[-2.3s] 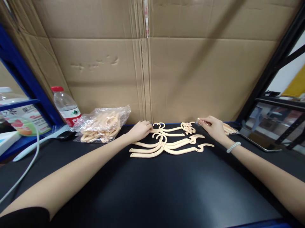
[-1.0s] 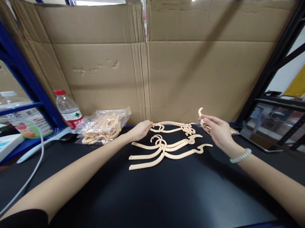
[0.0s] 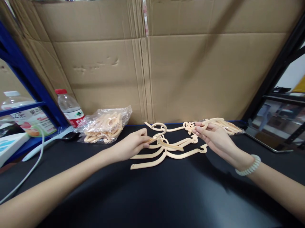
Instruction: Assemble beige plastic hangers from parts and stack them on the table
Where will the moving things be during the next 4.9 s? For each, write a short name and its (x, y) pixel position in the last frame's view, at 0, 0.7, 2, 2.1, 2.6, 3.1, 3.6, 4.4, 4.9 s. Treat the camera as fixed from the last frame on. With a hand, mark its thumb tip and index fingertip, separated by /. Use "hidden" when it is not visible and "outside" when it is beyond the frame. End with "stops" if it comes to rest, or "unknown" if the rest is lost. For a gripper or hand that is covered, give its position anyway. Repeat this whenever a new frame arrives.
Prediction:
beige plastic hanger body: (161, 142) (154, 138) (152, 133) (152, 133) (155, 139) (166, 157) (168, 154) (168, 151) (165, 150)
beige hooked hanger end piece: (207, 125) (196, 132) (201, 134) (201, 133) (199, 139) (210, 153) (212, 150) (211, 147) (206, 143)
beige plastic hanger with end piece: (166, 153) (166, 153) (166, 153) (166, 153) (166, 153) (166, 153) (166, 153) (167, 147) (164, 146)
left hand: (150, 143)/(149, 149) (144, 143)/(149, 142) (146, 142)/(147, 136) (147, 142)/(147, 137) (146, 146)/(150, 145) (153, 165)/(153, 168) (153, 164)/(160, 163) (151, 157)/(154, 146) (147, 155)/(156, 146)
right hand: (196, 126)/(196, 125) (187, 139)/(187, 140) (186, 139)/(185, 136) (186, 138)/(185, 134) (203, 141)/(203, 138) (209, 152)/(211, 151) (212, 148)/(215, 149) (181, 157)/(175, 141) (178, 153)/(169, 145)

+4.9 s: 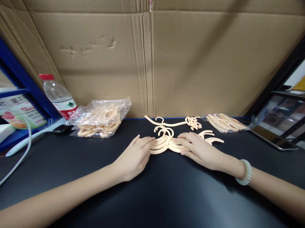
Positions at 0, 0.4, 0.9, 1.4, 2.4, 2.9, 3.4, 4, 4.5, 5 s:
beige hooked hanger end piece: (213, 140) (211, 138) (215, 142) (214, 151) stops
beige hooked hanger end piece: hidden hidden hidden hidden hidden hidden hidden (200, 122) (204, 118) (208, 116)
left hand: (148, 151)/(158, 142) (146, 153)/(160, 143) (148, 152)/(159, 142) (150, 152)/(158, 143) (149, 152)/(158, 147) (149, 152)/(155, 149) (148, 152)/(155, 149) (145, 137)/(149, 133) (152, 125)/(156, 123) (155, 119)/(155, 121)
right hand: (182, 150)/(172, 141) (180, 150)/(169, 142) (183, 155)/(175, 138) (207, 155)/(195, 134) (200, 128)/(196, 126) (214, 119)/(216, 126) (204, 125)/(202, 123) (200, 126)/(197, 125) (208, 117)/(204, 118) (217, 109)/(214, 111)

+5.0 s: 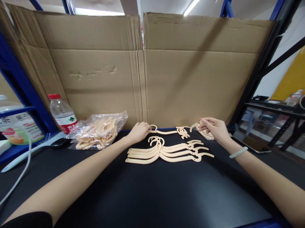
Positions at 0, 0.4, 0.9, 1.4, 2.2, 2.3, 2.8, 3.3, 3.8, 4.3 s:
beige plastic hanger body: (156, 131) (155, 121) (154, 142) (153, 144) (153, 144) (153, 144) (152, 143) (149, 141) (151, 144) (152, 149)
beige hooked hanger end piece: (195, 126) (194, 119) (177, 125) (172, 129) (170, 129) (171, 126) (183, 128) (183, 133) (179, 137) (178, 137)
left hand: (150, 130)/(150, 132) (147, 126)/(147, 125) (144, 151)/(145, 147) (144, 152)/(145, 147) (144, 152)/(146, 147) (145, 151)/(146, 148) (144, 151)/(145, 147) (143, 149)/(142, 145) (143, 150)/(144, 147) (145, 151)/(144, 150)
right hand: (200, 120)/(200, 121) (198, 123)/(197, 120) (186, 135)/(184, 129) (183, 139)/(181, 135) (185, 137)/(184, 136) (185, 135)/(183, 136) (182, 141)/(183, 137) (182, 141)/(184, 143) (180, 147)/(182, 148) (180, 149)/(184, 148)

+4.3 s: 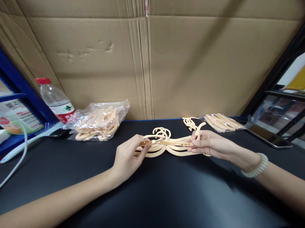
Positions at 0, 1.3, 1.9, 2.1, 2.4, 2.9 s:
beige hooked hanger end piece: (212, 150) (212, 150) (212, 150) (212, 150) (213, 148) (215, 145)
beige plastic hanger body: (158, 142) (165, 148) (170, 155) (170, 155) (169, 155) (167, 151)
beige hooked hanger end piece: (198, 132) (217, 145) (218, 153) (221, 158) (221, 158) (222, 152)
left hand: (149, 145)/(149, 143) (154, 157)/(156, 157) (156, 160)/(158, 163) (162, 174)/(168, 159) (171, 198)/(175, 162) (164, 176)/(163, 149)
right hand: (191, 143)/(194, 141) (218, 144)/(218, 142) (219, 149)/(214, 149) (206, 141)/(206, 145) (197, 141)/(204, 150) (180, 162)/(178, 139)

